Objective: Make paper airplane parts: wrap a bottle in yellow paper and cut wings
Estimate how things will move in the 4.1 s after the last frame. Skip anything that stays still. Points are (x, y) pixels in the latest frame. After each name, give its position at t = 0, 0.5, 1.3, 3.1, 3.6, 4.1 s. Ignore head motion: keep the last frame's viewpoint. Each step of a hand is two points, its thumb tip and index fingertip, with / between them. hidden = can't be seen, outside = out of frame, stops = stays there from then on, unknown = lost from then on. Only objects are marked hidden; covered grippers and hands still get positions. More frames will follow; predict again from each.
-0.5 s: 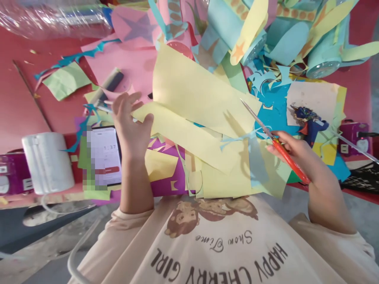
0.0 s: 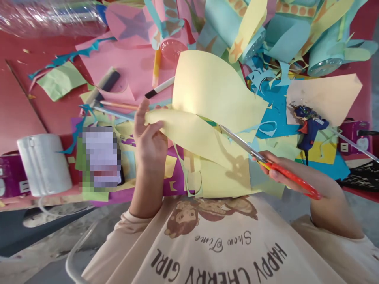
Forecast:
red and yellow handled scissors: (262, 159) (251, 157) (258, 156) (238, 151) (243, 155) (243, 154)
wide yellow paper sheet: (213, 91) (218, 86) (213, 82) hidden (222, 84) (223, 86)
narrow yellow paper strip: (187, 133) (187, 128) (191, 132) hidden (197, 138) (202, 143)
left hand: (162, 120)/(149, 99) (166, 117)/(176, 113) (183, 120)/(184, 118) unknown
right hand: (264, 173)/(259, 170) (248, 171)/(257, 168) (261, 170)/(260, 169) (236, 160)/(230, 158) (240, 167)/(237, 162) (247, 169)/(240, 165)

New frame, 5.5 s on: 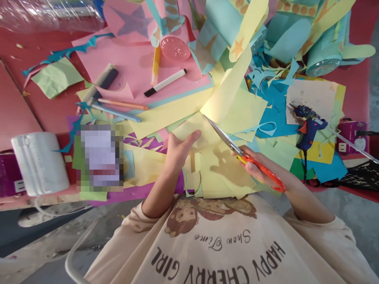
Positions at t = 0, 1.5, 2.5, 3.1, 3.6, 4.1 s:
red and yellow handled scissors: (239, 151) (237, 150) (250, 156) (274, 126) (272, 124) (271, 124)
wide yellow paper sheet: (230, 95) (228, 96) (224, 96) (207, 88) (204, 85) (203, 89)
narrow yellow paper strip: (204, 144) (203, 142) (188, 150) (196, 159) stops
left hand: (199, 130)/(198, 128) (201, 131)/(201, 129) (165, 123)/(139, 107) (170, 104)/(168, 90) (168, 100)/(163, 86) (165, 101)/(170, 93)
right hand: (241, 165)/(235, 160) (242, 162)/(232, 159) (258, 167)/(251, 161) (266, 134)/(276, 126) (270, 136)/(276, 126) (238, 133)/(234, 124)

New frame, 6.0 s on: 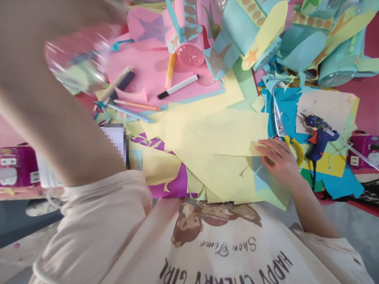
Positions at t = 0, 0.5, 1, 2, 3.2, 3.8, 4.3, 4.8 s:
wide yellow paper sheet: (216, 132) (223, 131) (223, 131) (228, 134) (225, 133) (216, 135) (216, 134) (212, 134)
clear plastic bottle with blue cap: hidden (199, 129) (199, 130) (211, 132) (217, 131) (212, 134) stops
right hand: (264, 153)/(254, 149) (277, 149)/(270, 148) unknown

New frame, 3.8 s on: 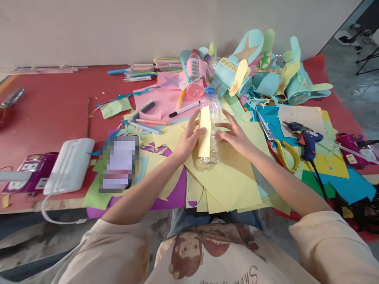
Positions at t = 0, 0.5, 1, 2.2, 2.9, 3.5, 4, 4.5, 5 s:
wide yellow paper sheet: (213, 136) (212, 133) (209, 133) (211, 135) (210, 135) (210, 133) (208, 132) stops
clear plastic bottle with blue cap: (209, 129) (210, 126) (210, 125) (211, 127) (209, 124) (210, 121) (207, 119) stops
left hand: (205, 129)/(200, 109) (206, 129)/(199, 108) (209, 132)/(207, 114) (214, 135)/(203, 108) (209, 129)/(213, 123) (207, 129)/(212, 121) (206, 127)/(206, 117) (202, 124)/(206, 118) (199, 122)/(207, 125)
right hand: (216, 133)/(221, 109) (218, 136)/(219, 114) (215, 138)/(218, 116) (217, 134)/(225, 126) (217, 135)/(219, 118) (220, 134)/(215, 113) (219, 136)/(213, 115) (220, 135)/(213, 115) (218, 142)/(214, 117)

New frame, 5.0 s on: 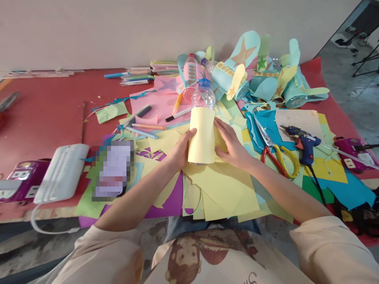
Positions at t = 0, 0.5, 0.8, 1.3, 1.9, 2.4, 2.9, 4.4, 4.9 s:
clear plastic bottle with blue cap: (203, 124) (201, 123) (200, 123) (198, 122) (198, 123) (198, 123) (192, 117) (199, 122) (201, 121)
left hand: (196, 127)/(204, 129) (194, 127)/(205, 129) (193, 128)/(203, 129) (191, 128)/(205, 130) (192, 129)/(203, 132) (196, 132)/(201, 133) (195, 129)/(192, 125) (194, 132)/(201, 123) (201, 133)/(203, 122)
right hand: (215, 148)/(211, 122) (210, 151)/(209, 123) (209, 152)/(210, 119) (209, 153)/(208, 121) (210, 154)/(208, 121) (209, 154)/(206, 124) (226, 124)/(223, 119) (224, 130)/(211, 130) (225, 128)/(210, 126)

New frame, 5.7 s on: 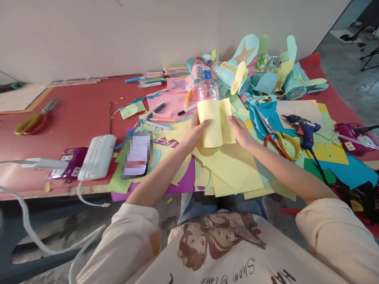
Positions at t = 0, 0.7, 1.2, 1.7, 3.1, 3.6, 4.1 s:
dark blue hot glue gun: (305, 129) (305, 129) (305, 129) (305, 129) (305, 129) (307, 128) (313, 123)
right hand: (228, 114)/(220, 121) (220, 116)/(217, 119) (220, 115)/(216, 116) (219, 115)/(215, 116) (267, 119)/(267, 122) (297, 140)/(304, 142) (308, 129)/(310, 131)

